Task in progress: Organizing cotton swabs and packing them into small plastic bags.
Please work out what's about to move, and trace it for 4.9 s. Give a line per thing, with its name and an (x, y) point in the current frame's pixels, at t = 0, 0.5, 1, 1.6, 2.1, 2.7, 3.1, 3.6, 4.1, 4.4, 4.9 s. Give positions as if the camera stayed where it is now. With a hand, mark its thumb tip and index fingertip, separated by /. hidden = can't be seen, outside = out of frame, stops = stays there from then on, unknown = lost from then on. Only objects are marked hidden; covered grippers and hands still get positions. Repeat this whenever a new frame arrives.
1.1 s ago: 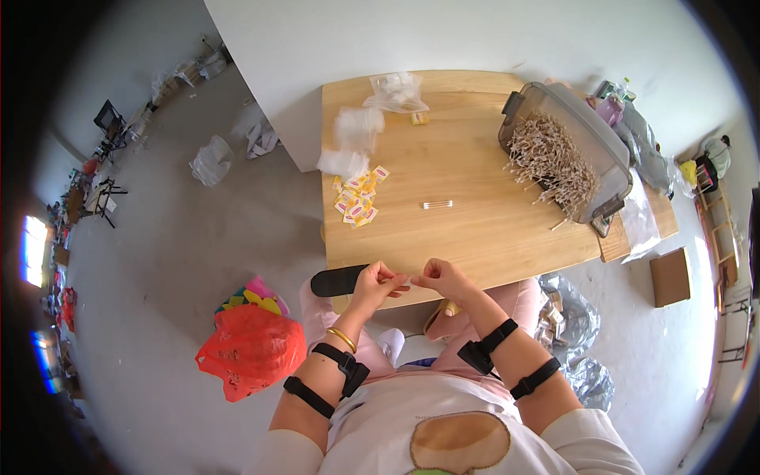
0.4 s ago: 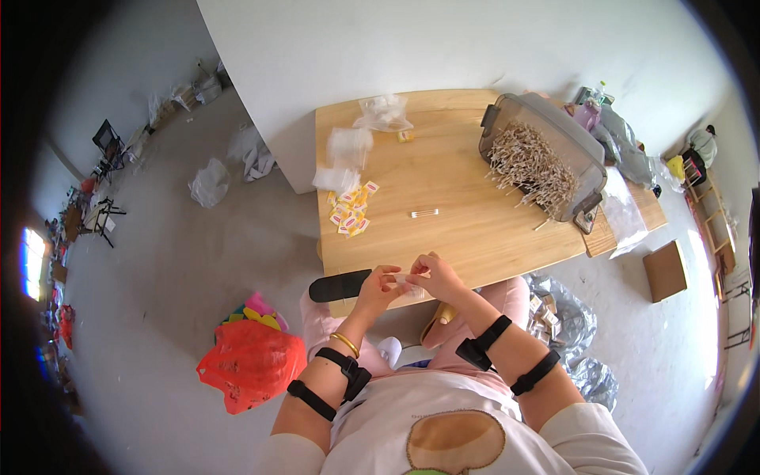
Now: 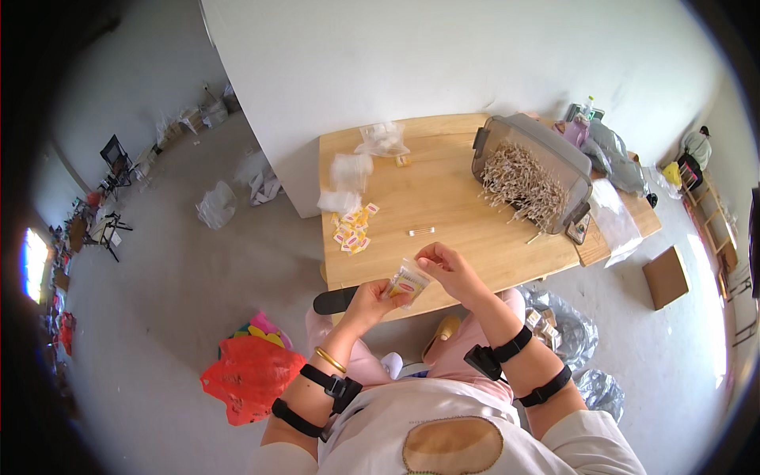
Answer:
small plastic bag filled with cotton swabs: (406, 283) (401, 261) (404, 272) (465, 277) (516, 386) hidden hidden hidden hidden hidden hidden
empty small clear plastic bag: hidden hidden hidden hidden hidden hidden hidden hidden (355, 187) (357, 188) (373, 228)
left hand: (409, 297)/(408, 290) (393, 265)/(391, 249) (412, 281)/(408, 246) (374, 300)/(370, 271) (380, 327)/(381, 306) (384, 327)/(381, 308) (380, 318)/(375, 303) (362, 236)/(354, 223) (380, 207)/(374, 196) (378, 206)/(364, 195) (349, 227)/(343, 220)
right hand: (416, 264)/(417, 265) (423, 269)/(427, 263) (408, 286)/(401, 277) (480, 291)/(482, 288) (521, 378)/(522, 384) (530, 336)/(526, 342) (507, 268)/(504, 273) (461, 253)/(469, 238) (460, 259)/(468, 243) (458, 260)/(467, 244) (457, 250)/(460, 240)

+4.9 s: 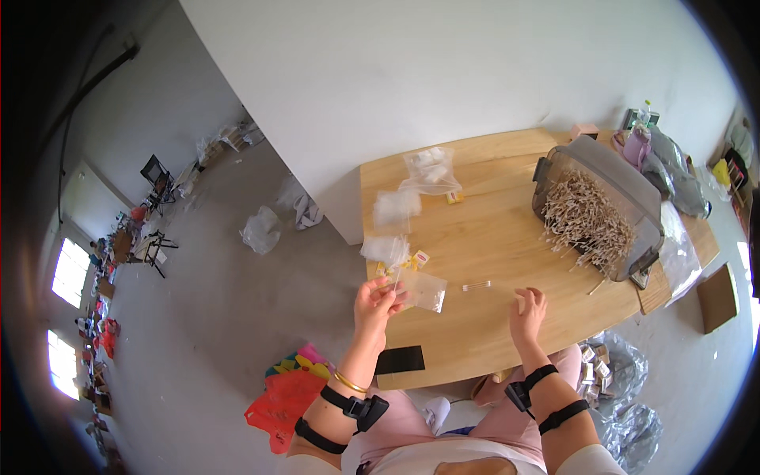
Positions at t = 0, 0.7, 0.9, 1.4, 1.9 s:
empty small clear plastic bag: (420, 290) (401, 346) (397, 344) (373, 357) (409, 378)
left hand: (393, 291)/(386, 281) (396, 350)/(401, 350) (396, 357)/(398, 357) (406, 366)/(400, 370) (418, 395)/(396, 363)
right hand: (513, 302)/(517, 292) (415, 355)/(417, 351) (411, 361)/(416, 356) (407, 363)/(411, 359) (415, 367)/(419, 364)

